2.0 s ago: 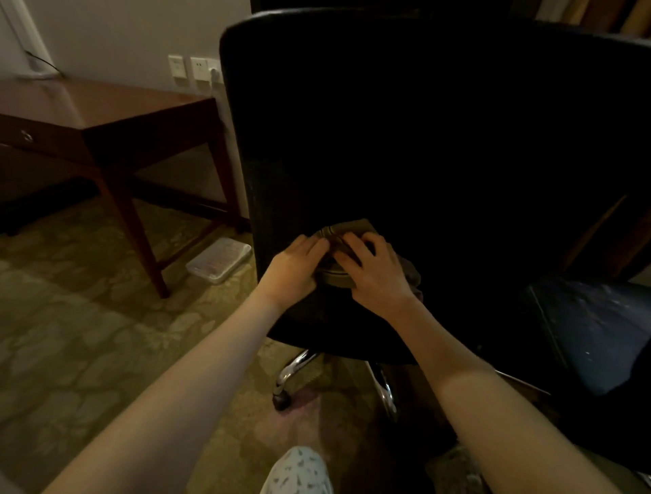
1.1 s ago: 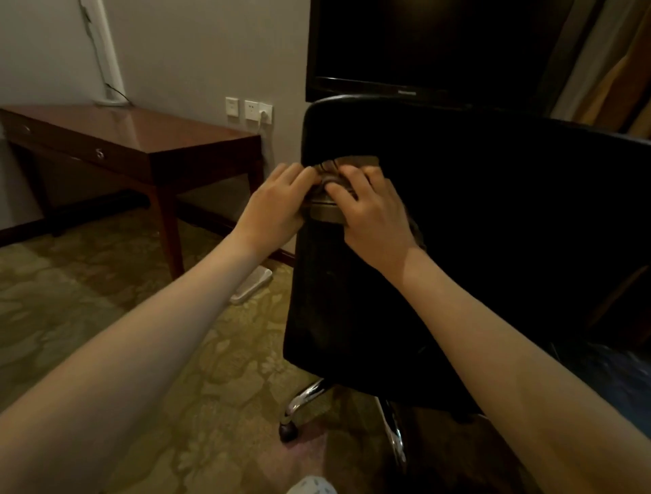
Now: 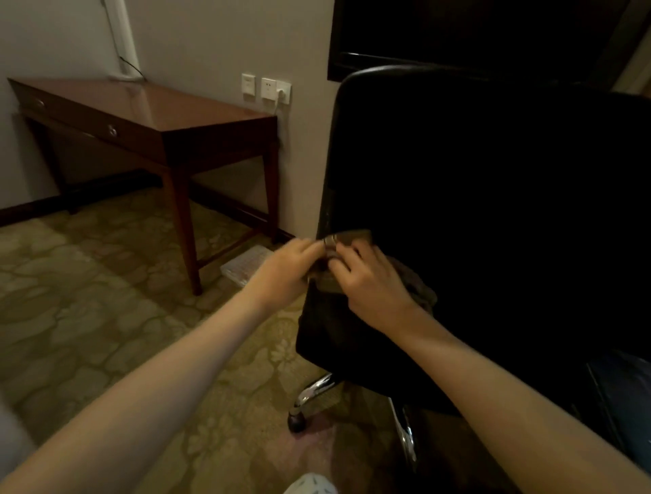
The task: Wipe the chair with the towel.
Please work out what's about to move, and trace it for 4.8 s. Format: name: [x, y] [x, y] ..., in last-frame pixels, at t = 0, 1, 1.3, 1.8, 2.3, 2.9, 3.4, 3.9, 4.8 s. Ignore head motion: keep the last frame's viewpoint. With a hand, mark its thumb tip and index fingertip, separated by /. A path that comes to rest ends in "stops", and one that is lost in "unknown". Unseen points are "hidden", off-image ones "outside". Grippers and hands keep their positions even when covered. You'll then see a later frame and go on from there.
brown striped towel: [351, 262] [339, 288] [351, 323] [315, 307] [328, 340] [385, 327] [419, 364] [472, 366] [409, 385]
left hand: [300, 274]/[325, 254] [303, 296]/[314, 285] [319, 332]/[326, 326] [284, 323]/[292, 315] [300, 350]/[305, 342] [350, 343]/[357, 329] [381, 364]/[400, 358] [437, 366]/[444, 371] [387, 387]/[387, 386]
right hand: [352, 273]/[337, 266] [332, 289]/[327, 293] [346, 334]/[338, 327] [310, 299]/[305, 309] [318, 343]/[317, 344] [385, 333]/[370, 329] [437, 397]/[410, 368] [484, 381]/[468, 366] [412, 420]/[403, 398]

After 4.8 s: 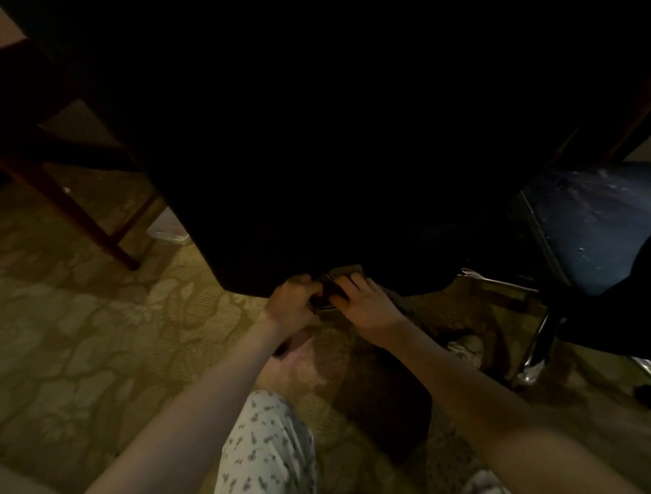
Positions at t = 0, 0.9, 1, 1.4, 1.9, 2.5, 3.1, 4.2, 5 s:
brown striped towel: [341, 288] [315, 266] [321, 275] [348, 304] [450, 219] [381, 283] [537, 185] [504, 230] [590, 241]
left hand: [316, 300]/[317, 298] [286, 275]/[291, 257] [292, 286]/[300, 269] [329, 305]/[345, 293] [413, 216]/[421, 220] [359, 284]/[373, 275] [508, 201]/[516, 175] [461, 247]/[488, 228] [600, 201]/[616, 190]
right hand: [353, 319]/[339, 303] [312, 270]/[300, 263] [320, 276]/[309, 271] [367, 327]/[345, 301] [440, 238]/[449, 210] [378, 321]/[369, 287] [502, 205]/[539, 180] [479, 246]/[503, 226] [575, 232]/[585, 208]

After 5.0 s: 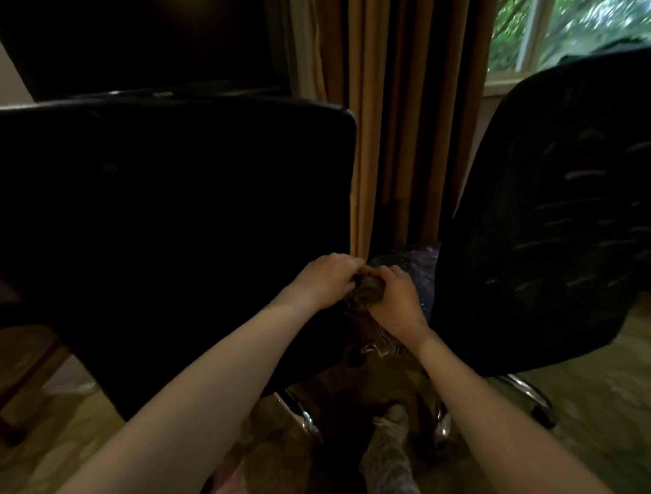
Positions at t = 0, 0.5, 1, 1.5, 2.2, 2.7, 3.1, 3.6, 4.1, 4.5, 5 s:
brown striped towel: [368, 295] [376, 233] [360, 201] [327, 220] [394, 212] [637, 188] outside [645, 164] [582, 90] [489, 66] [439, 167]
black office chair: [193, 250] [176, 274] [175, 270] [178, 272] [164, 271] [224, 241] stops
black office chair with white smears: [544, 224] [544, 224] [544, 224] [544, 224] [544, 224] [544, 224] [574, 216] [552, 227] [520, 232] [533, 215] [532, 214]
left hand: [356, 272]/[366, 265] [342, 163]/[355, 122] [316, 173]/[311, 90] [278, 187]/[263, 106] [282, 141]/[271, 72] [508, 105]/[500, 73] [545, 89]/[548, 46] [501, 92]/[509, 64] [421, 91]/[427, 88] [417, 94]/[433, 96] [394, 81]/[424, 96]
right hand: [363, 292]/[365, 277] [361, 211]/[372, 150] [331, 164]/[335, 91] [299, 185]/[301, 101] [365, 170]/[374, 61] [623, 146]/[650, 27] outside [628, 119]/[633, 28] [583, 68]/[585, 15] [479, 94]/[494, 50] [433, 210]/[426, 174]

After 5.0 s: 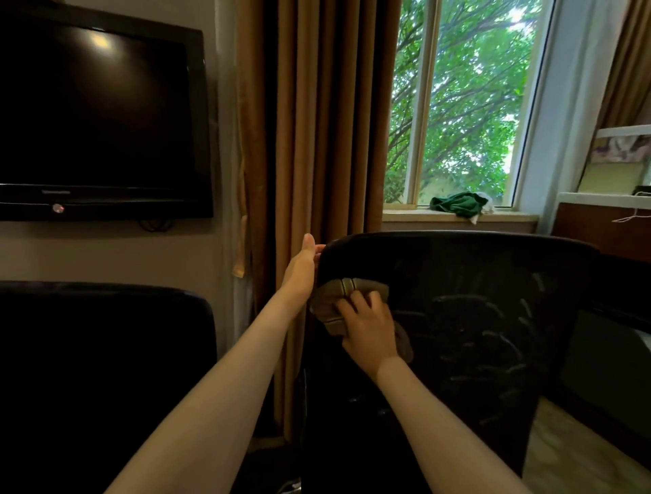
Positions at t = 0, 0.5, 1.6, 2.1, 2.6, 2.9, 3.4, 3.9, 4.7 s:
brown striped towel: [351, 308] [379, 232] [383, 241] [389, 289] [371, 323] [384, 240] [418, 248] [425, 332] [431, 294]
black office chair with white smears: [432, 356] [429, 362] [429, 362] [429, 362] [429, 362] [429, 362] [429, 362] [429, 362] [419, 346]
left hand: [308, 236]/[335, 249] [319, 250]/[314, 217] [363, 269]/[347, 230] [360, 313]/[350, 286] [356, 356]/[348, 309] [360, 264]/[364, 230] [393, 277]/[400, 244] [400, 300]/[422, 267] [393, 262]/[396, 215]
right hand: [348, 350]/[340, 314] [376, 251]/[385, 218] [389, 263]/[384, 236] [395, 321]/[386, 284] [379, 361]/[364, 326] [386, 253]/[377, 233] [417, 268]/[422, 238] [432, 339]/[419, 318] [419, 318]/[412, 294]

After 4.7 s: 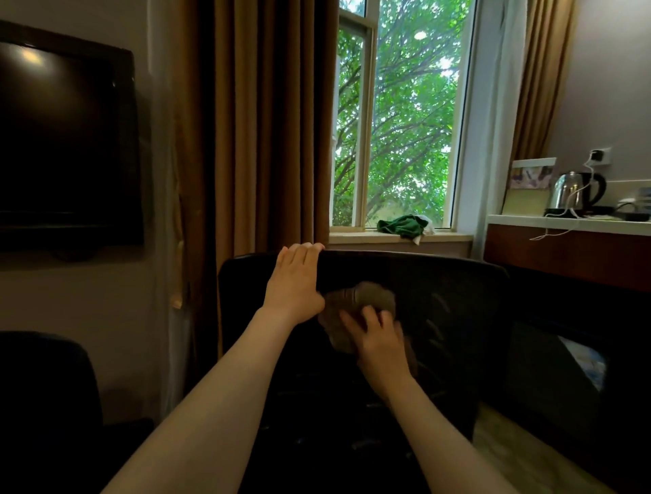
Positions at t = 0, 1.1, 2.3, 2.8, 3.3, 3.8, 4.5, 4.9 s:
brown striped towel: [361, 316] [378, 355] [464, 302] [508, 304] [467, 388] [423, 370] [517, 368] [475, 381]
black office chair with white smears: [351, 372] [341, 390] [344, 384] [337, 381] [340, 379] [362, 354] stops
left hand: [320, 286]/[322, 238] [353, 303]/[342, 240] [417, 316]/[423, 249] [429, 321]/[425, 251] [427, 321]/[427, 251] [366, 407]/[393, 355] [474, 376]/[495, 356] [436, 400]/[455, 389]
right hand: [350, 342]/[343, 317] [383, 387]/[366, 340] [457, 318]/[462, 281] [501, 303]/[523, 277] [467, 386]/[468, 353] [418, 408]/[414, 365] [510, 384]/[518, 352] [461, 394]/[476, 375]

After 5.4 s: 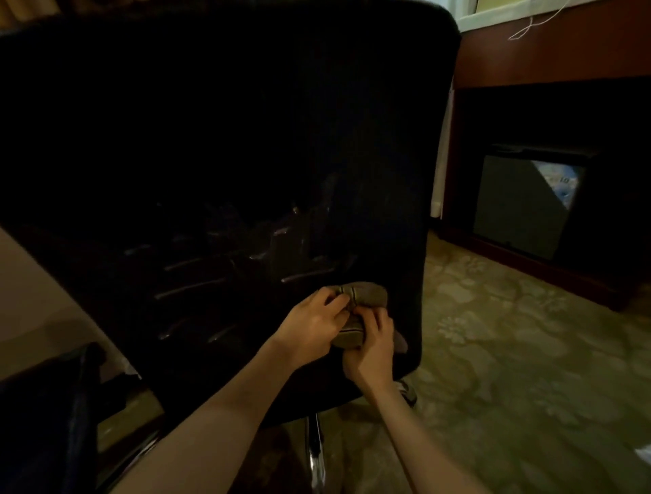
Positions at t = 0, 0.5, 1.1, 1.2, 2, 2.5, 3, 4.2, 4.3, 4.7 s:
brown striped towel: [358, 316] [398, 213] [315, 304] [305, 327] [264, 178] [264, 321] [252, 292] [297, 309] [301, 315] [371, 183]
black office chair with white smears: [249, 214] [249, 214] [235, 219] [235, 222] [189, 254] [228, 234] [200, 247] stops
left hand: [321, 355]/[339, 332] [355, 235]/[374, 223] [270, 348]/[290, 323] [260, 381]/[279, 354] [216, 225]/[227, 185] [230, 361]/[246, 328] [231, 284]/[247, 257] [283, 313]/[289, 288] [289, 313]/[298, 288] [342, 172]/[358, 147]
right hand: [347, 332]/[347, 308] [385, 236]/[392, 201] [301, 338]/[302, 298] [292, 354]/[286, 318] [259, 208]/[262, 154] [269, 369]/[248, 314] [271, 327]/[250, 282] [309, 322]/[298, 284] [319, 328]/[304, 293] [387, 216]/[380, 163]

